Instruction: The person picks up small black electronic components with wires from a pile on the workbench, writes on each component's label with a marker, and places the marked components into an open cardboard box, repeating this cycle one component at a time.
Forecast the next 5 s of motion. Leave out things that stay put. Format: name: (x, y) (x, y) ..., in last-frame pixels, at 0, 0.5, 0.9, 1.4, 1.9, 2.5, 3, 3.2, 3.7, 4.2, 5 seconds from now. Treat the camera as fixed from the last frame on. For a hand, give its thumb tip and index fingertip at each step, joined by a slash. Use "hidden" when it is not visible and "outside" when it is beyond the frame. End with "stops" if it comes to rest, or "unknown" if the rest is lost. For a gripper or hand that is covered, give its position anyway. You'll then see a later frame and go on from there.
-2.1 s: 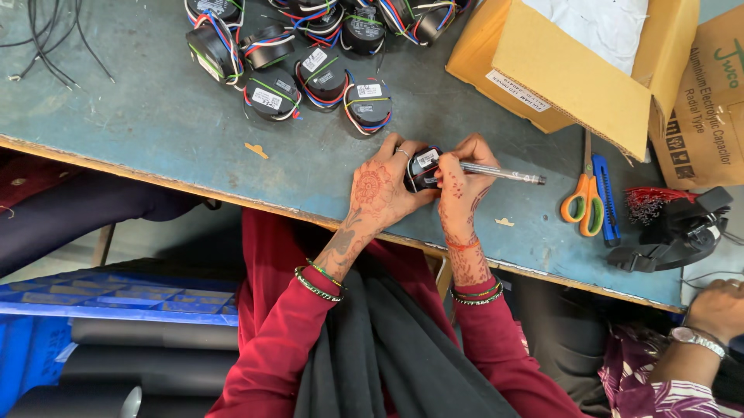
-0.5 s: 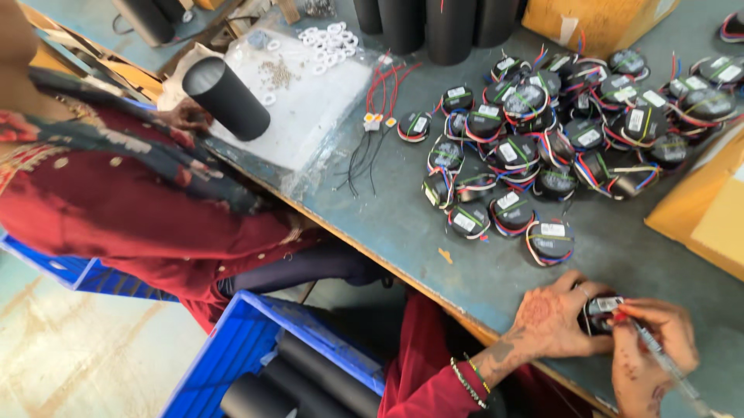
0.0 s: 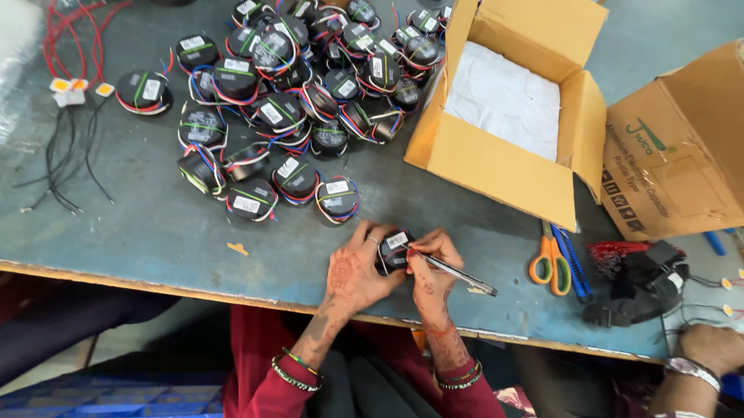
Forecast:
round black wired component: (395, 250) (399, 239) (409, 242) (407, 241) (406, 243) (404, 242) (403, 244) (401, 244) stops
black marker pen: (456, 273) (457, 247) (464, 228) (464, 234) (463, 234) (463, 234) (461, 237) (458, 237) (458, 237) (460, 241) (480, 282)
left hand: (404, 272)/(394, 230) (411, 261)/(399, 220) (421, 262)/(402, 223) (422, 262)/(405, 223) (421, 264)/(404, 224) (418, 264)/(401, 225) stops
right hand: (413, 249)/(417, 251) (413, 230)/(418, 234) (418, 225)/(427, 229) (417, 225)/(427, 230) (416, 228)/(424, 231) (416, 226)/(426, 233) (414, 226)/(426, 232) (411, 224)/(423, 232) (414, 225)/(425, 233) (415, 228)/(425, 236) (449, 252)/(448, 252)

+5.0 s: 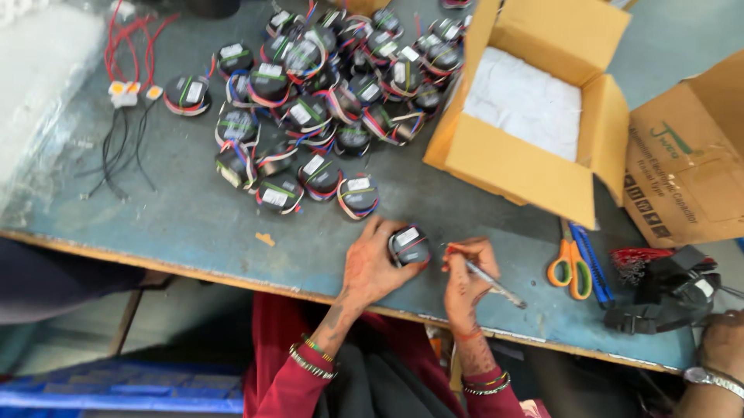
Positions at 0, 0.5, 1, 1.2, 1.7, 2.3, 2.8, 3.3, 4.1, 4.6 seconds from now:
round black wired component: (408, 246) (363, 203) (309, 152) stops
black marker pen: (488, 280) (436, 293) (455, 269) (452, 261) (443, 254) (439, 257) (437, 260) (459, 276) (538, 249) (538, 249)
black marker cap: hidden hidden (402, 244) (405, 247) (412, 265) (404, 258) (401, 252) hidden hidden hidden
left hand: (423, 263)/(404, 227) (346, 157)/(341, 125) (411, 244)/(416, 218) (404, 254)/(420, 210) (414, 258)/(422, 201) (409, 267)/(417, 203) (412, 263)/(419, 206) (420, 280)/(419, 282) (371, 233)/(369, 220) (378, 232)/(373, 221)
right hand: (458, 250)/(457, 250) (424, 256)/(430, 248) (431, 253)/(434, 247) (427, 249)/(427, 246) (412, 247)/(421, 253) (452, 241)/(425, 258) (447, 244)/(429, 259) (688, 295)/(673, 304) (693, 294)/(696, 294) (496, 127)/(518, 59)

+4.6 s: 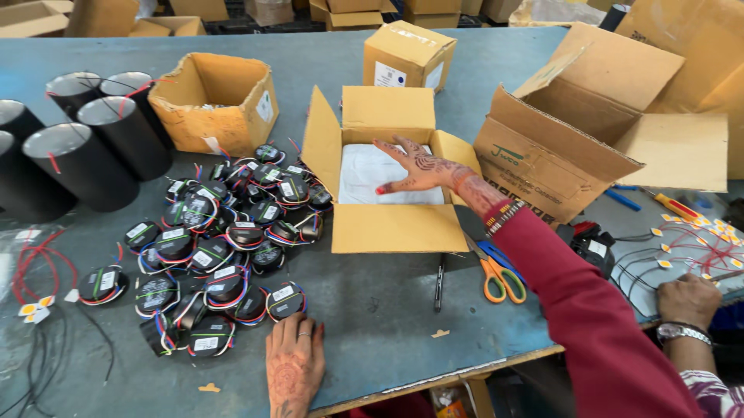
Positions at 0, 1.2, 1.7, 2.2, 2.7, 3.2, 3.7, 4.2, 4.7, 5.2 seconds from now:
white packing sheet: (378, 176) (483, 336) (455, 356) (527, 367) outside (485, 402) hidden hidden hidden hidden
right hand: (379, 198)/(373, 144) (490, 315)/(502, 326) (439, 358)/(458, 354) (546, 347)/(534, 356) (566, 380)/(548, 390) (471, 397)/(479, 386) (495, 403)/(497, 390) (481, 378)/(482, 374) (473, 399)/(460, 383) (395, 193)/(383, 181)

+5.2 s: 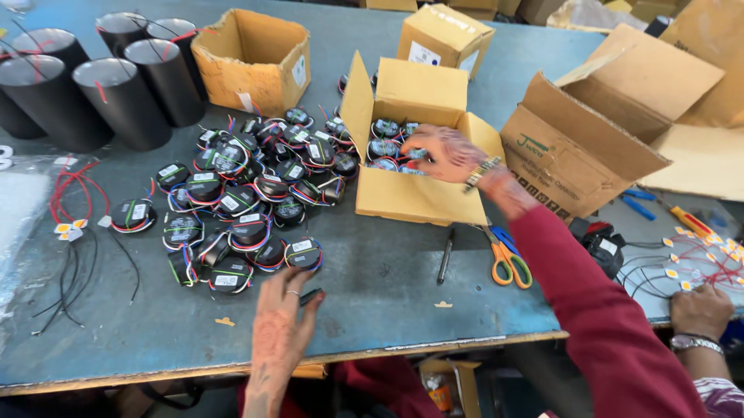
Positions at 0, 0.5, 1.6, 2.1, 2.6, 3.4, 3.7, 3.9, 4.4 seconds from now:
black marker pen: (445, 257) (445, 257) (445, 257) (437, 264) (440, 257) (423, 312) (434, 304) (435, 307) (431, 314)
black marker cap: (309, 297) (251, 306) (230, 309) stops
round black wired component: (384, 150) hidden (366, 316) (362, 311) (365, 309) (371, 313) (375, 306) (376, 310) (380, 315)
left hand: (319, 295)/(307, 270) (258, 308)/(251, 298) (389, 332)/(357, 287) (365, 330)/(362, 276) (365, 330)/(368, 286) (370, 329)/(375, 290) (372, 317)/(379, 280) (369, 318)/(379, 282) (375, 322)/(383, 288)
right hand: (419, 164)/(409, 151) (371, 154)/(376, 130) (422, 303)/(406, 286) (459, 260)/(446, 249) (461, 258)/(450, 244) (391, 306)/(394, 299) (395, 302)/(397, 298) (396, 305)/(401, 303) (391, 312)/(398, 310)

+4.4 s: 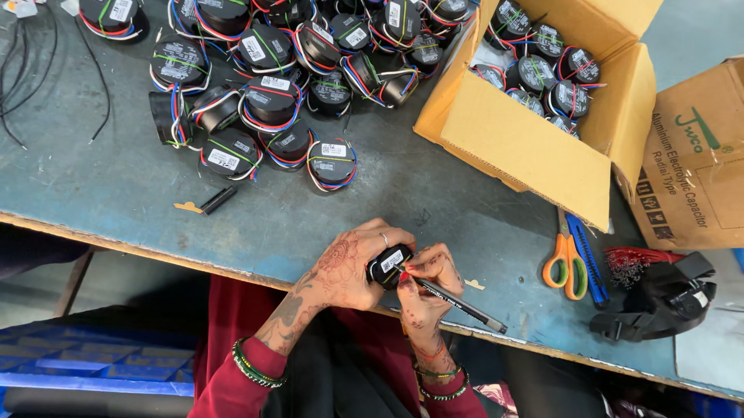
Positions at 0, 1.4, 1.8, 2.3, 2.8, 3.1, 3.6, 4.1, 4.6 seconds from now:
black marker pen: (455, 301) (447, 310) (448, 310) (448, 308) (446, 308) (448, 304) (448, 304) (474, 296) (463, 294)
round black wired component: (389, 265) (387, 264) (387, 263) (387, 264) (385, 264) (386, 264) (386, 264) (388, 256) (359, 64)
left hand: (384, 278)/(409, 246) (386, 281)/(407, 250) (390, 282)/(408, 249) (385, 278)/(406, 250) (386, 278)/(405, 250) (382, 276)/(406, 248) (383, 275)/(406, 249) (379, 274)/(406, 240) (365, 99)/(412, 38)
right hand: (406, 274)/(415, 275) (395, 277)/(407, 277) (395, 276)/(408, 276) (398, 273)/(411, 275) (396, 274)/(409, 275) (403, 271)/(412, 272) (400, 271)/(411, 273) (437, 264)/(441, 270) (429, 262)/(435, 270)

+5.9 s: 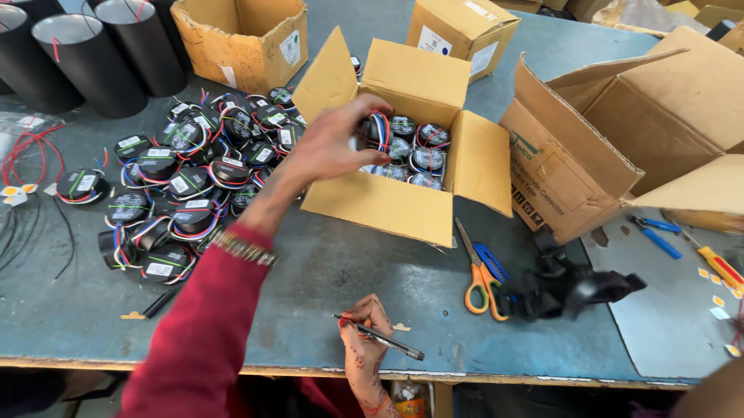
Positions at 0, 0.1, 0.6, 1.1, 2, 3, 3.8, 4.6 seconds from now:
black marker pen: (380, 338) (381, 336) (395, 332) (364, 338) (357, 334) (356, 344) stops
round black wired component: (373, 132) (355, 151) (291, 285) (304, 317) (304, 305) (303, 318) stops
left hand: (382, 162)/(383, 112) (352, 174)/(357, 117) (277, 253)/(312, 266) (302, 290)/(324, 308) (305, 280)/(321, 297) (303, 289)/(318, 306) stops
right hand: (345, 321)/(350, 323) (348, 320)/(351, 323) (362, 318)/(363, 318) (324, 318)/(331, 315) (323, 312)/(326, 307) (314, 327)/(321, 325) stops

